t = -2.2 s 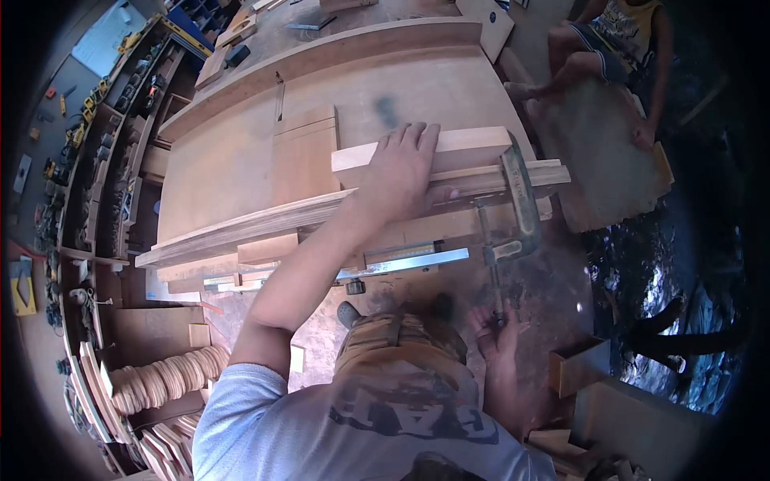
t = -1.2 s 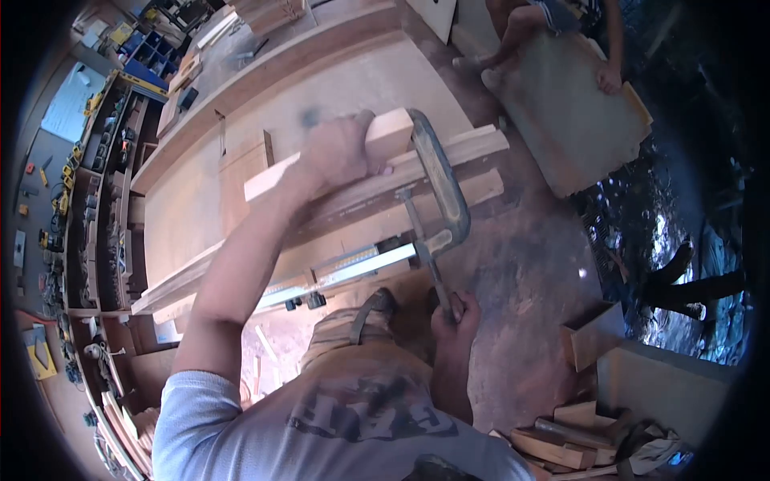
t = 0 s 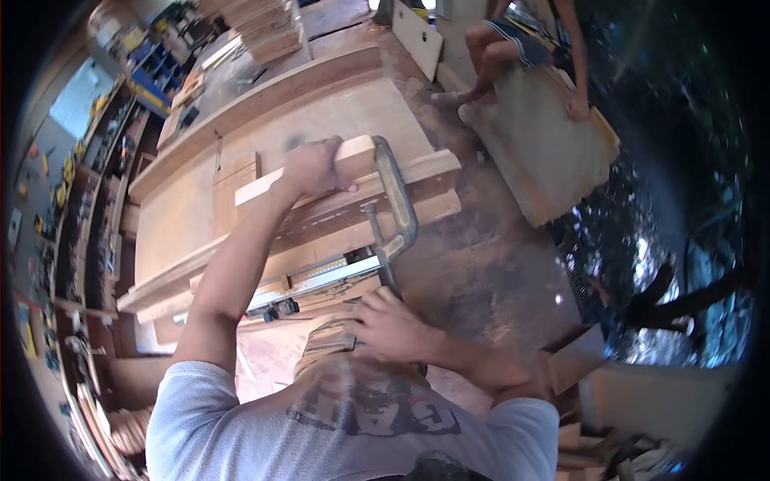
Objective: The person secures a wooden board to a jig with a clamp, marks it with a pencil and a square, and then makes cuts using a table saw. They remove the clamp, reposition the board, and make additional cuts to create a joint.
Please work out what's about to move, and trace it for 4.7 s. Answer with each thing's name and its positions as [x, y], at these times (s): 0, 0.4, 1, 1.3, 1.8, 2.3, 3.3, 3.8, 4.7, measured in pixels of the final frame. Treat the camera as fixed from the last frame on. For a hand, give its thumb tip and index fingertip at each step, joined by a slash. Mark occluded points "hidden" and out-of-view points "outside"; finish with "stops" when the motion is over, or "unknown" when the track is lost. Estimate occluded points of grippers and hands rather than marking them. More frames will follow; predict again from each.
metal C-clamp: [397, 202] [355, 186] [351, 183] [400, 174] [476, 86] [560, 79] [548, 57] [521, 11] [286, 11]
plain wooden block: [308, 171] [296, 176] [296, 177] [300, 170] [313, 162] [339, 148] [332, 146] [319, 164] [363, 105]
wooden board with saw grooves: [232, 186] [232, 186] [232, 186] [232, 186] [232, 186] [232, 186] [232, 186] [232, 186] [240, 203]
left hand: [354, 190]/[336, 152] [350, 183]/[333, 154] [346, 174]/[334, 152] [348, 171]/[336, 146] [353, 170]/[342, 141] [353, 169]/[345, 132] [365, 181]/[339, 138] [338, 170]/[328, 150] [234, 169]/[213, 153]
right hand: [363, 330]/[358, 317] [397, 288]/[367, 287] [385, 277]/[390, 279] [424, 272]/[433, 279] [531, 198]/[541, 191] [579, 134]/[585, 132] [563, 86]/[563, 87] [528, 60]/[532, 47] [368, 84]/[380, 88]

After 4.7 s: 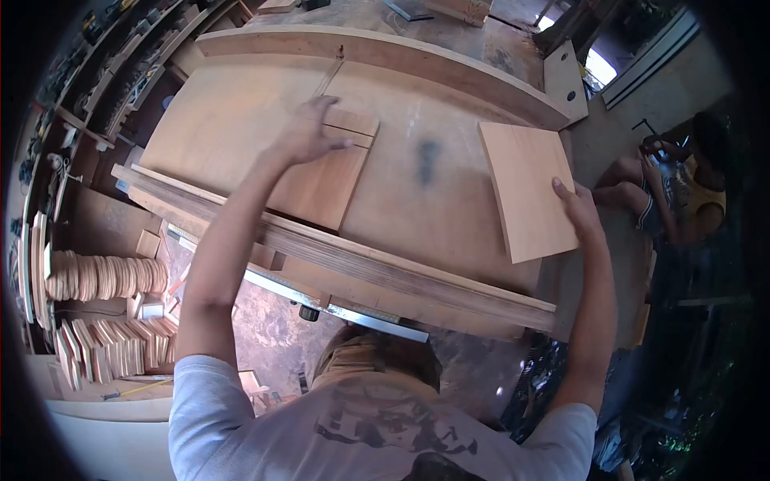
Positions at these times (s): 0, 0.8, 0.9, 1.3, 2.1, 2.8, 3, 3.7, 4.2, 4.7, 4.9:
plain wooden block: [529, 190] [503, 183] stops
wooden board with saw grooves: [325, 172] [375, 168] [375, 167] [364, 178] [349, 201] [336, 213] [325, 214] [333, 205] stops
left hand: [350, 141]/[335, 95] [395, 217]/[366, 216] [390, 211]/[374, 217] [284, 189]/[286, 165] [272, 195]/[275, 166] [264, 209]/[259, 169] [252, 212]/[260, 171] unknown
right hand: [553, 180]/[553, 183] [405, 180]/[433, 169] [404, 184]/[434, 161] [396, 206]/[395, 164] [376, 224]/[380, 182] [410, 31]/[411, 24] [410, 30]/[409, 26] unknown

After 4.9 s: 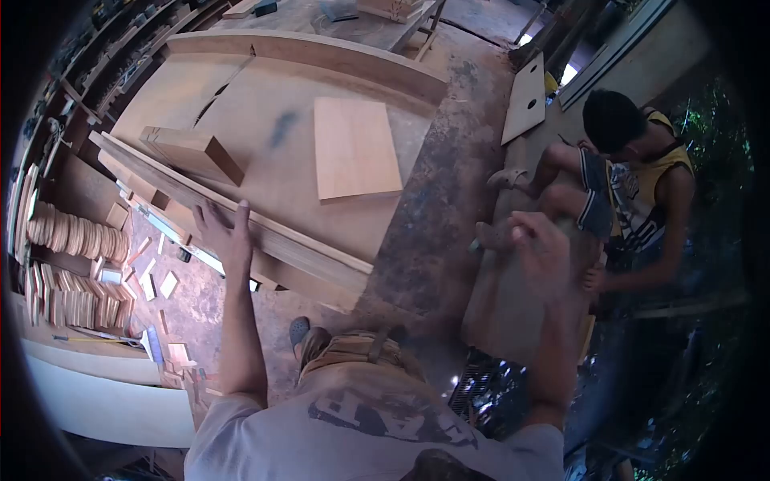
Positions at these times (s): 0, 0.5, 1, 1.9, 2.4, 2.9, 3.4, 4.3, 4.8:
steel try square: [336, 16] [336, 16] [336, 16] outside outside [152, 319] [88, 206] [158, 115] [163, 115]
left hand: [243, 204]/[203, 200] [237, 209]/[202, 202] [248, 224]/[212, 228] [329, 295]/[304, 320] outside [196, 353]/[150, 332] [106, 245]/[100, 224] [127, 153]/[137, 122] [131, 150]/[145, 127]
right hand: [516, 228]/[514, 215] [468, 61]/[463, 54] [375, 19]/[366, 13] outside outside [176, 323]/[162, 307] [118, 258]/[112, 240] [135, 147]/[134, 158] [138, 141]/[136, 154]

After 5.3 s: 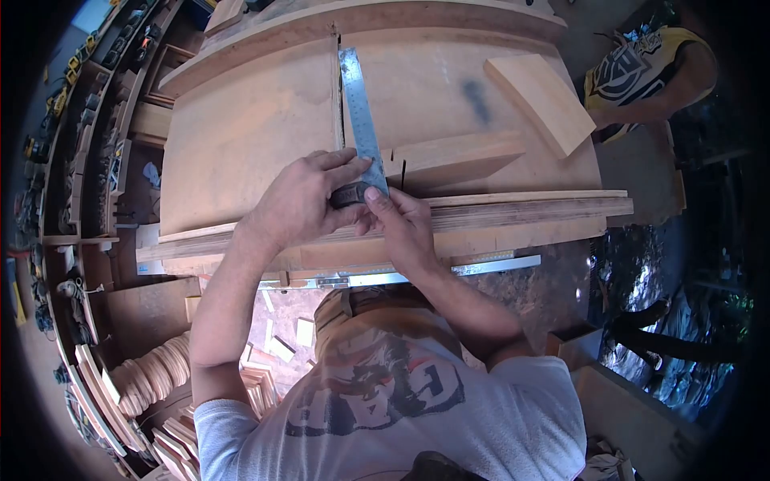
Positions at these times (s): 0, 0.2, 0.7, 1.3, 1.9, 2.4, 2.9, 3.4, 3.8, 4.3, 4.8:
wooden pencil: hidden hidden hidden [596, 454] [445, 202] [455, 207] [401, 239] [392, 233] [400, 229] stops
right hand: [370, 189]/[356, 206] [371, 189]/[356, 207] [380, 195]/[374, 198] outside [429, 189]/[423, 180] [451, 186]/[439, 188] [384, 201]/[377, 227] [373, 199]/[360, 210] [382, 195]/[367, 208] [383, 192]/[374, 213] [390, 192]/[379, 214]

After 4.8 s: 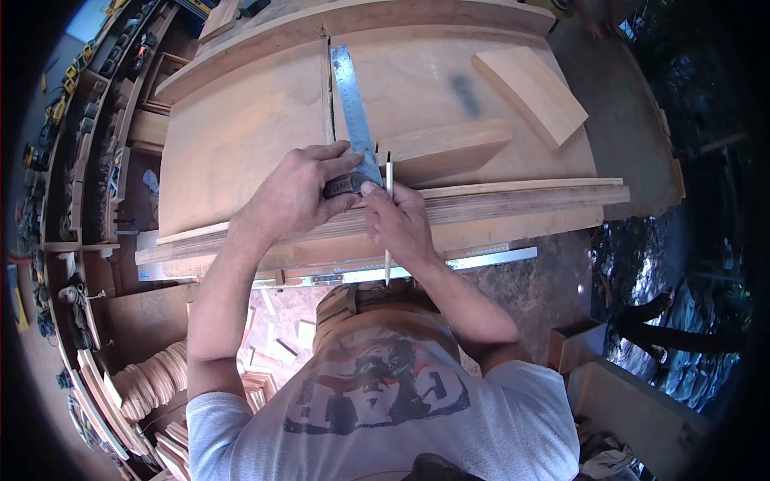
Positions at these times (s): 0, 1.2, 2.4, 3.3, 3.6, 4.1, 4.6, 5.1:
wooden board with saw grooves: [431, 150] [431, 150] [431, 150] [431, 150] [431, 150] [431, 150] [431, 150] [404, 158]
steel try square: [355, 124] [353, 126] [338, 141] [190, 160] [199, 164] [196, 166] [202, 169] [202, 169]
wooden pencil: [389, 219] [505, 207] [473, 227] outside outside hidden hidden hidden
left hand: [349, 202]/[358, 155] [348, 204]/[355, 158] [325, 201]/[333, 170] [199, 183]/[196, 175] [207, 185]/[203, 178] [206, 177]/[198, 167] [278, 209]/[267, 172] [328, 157]/[324, 154]
right hand: [375, 183]/[366, 205] [555, 231]/[517, 193] [514, 244]/[480, 217] unknown

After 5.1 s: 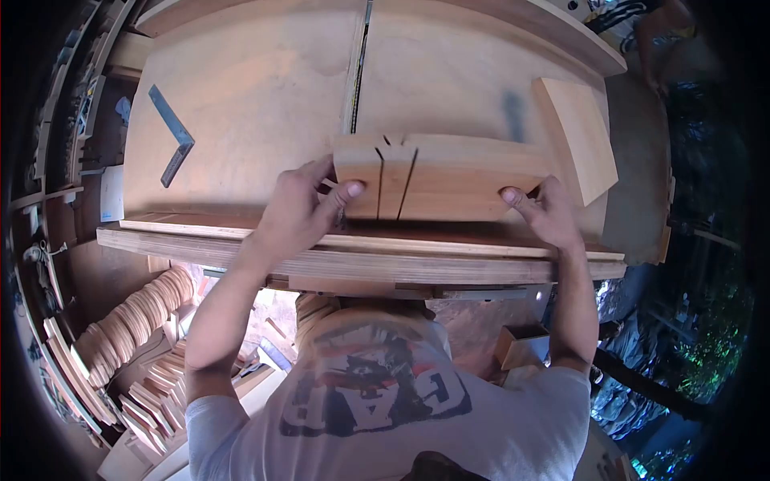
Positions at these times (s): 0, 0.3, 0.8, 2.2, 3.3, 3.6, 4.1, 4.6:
wooden board with saw grooves: [436, 178] [412, 172] [397, 177] [391, 184] [393, 186] stops
left hand: [361, 185]/[351, 168] [343, 150]/[331, 152] [332, 159]/[315, 157] [331, 177]/[327, 120] [326, 177]/[327, 119] [326, 177]/[326, 120] [247, 160]/[220, 125] [194, 237]/[173, 201]
right hand: [501, 191]/[506, 173] [467, 155]/[474, 137] [453, 168]/[476, 113] [435, 177]/[435, 128] [438, 181]/[433, 127] [439, 183]/[433, 129] [476, 174]/[496, 129] [521, 252]/[524, 244]

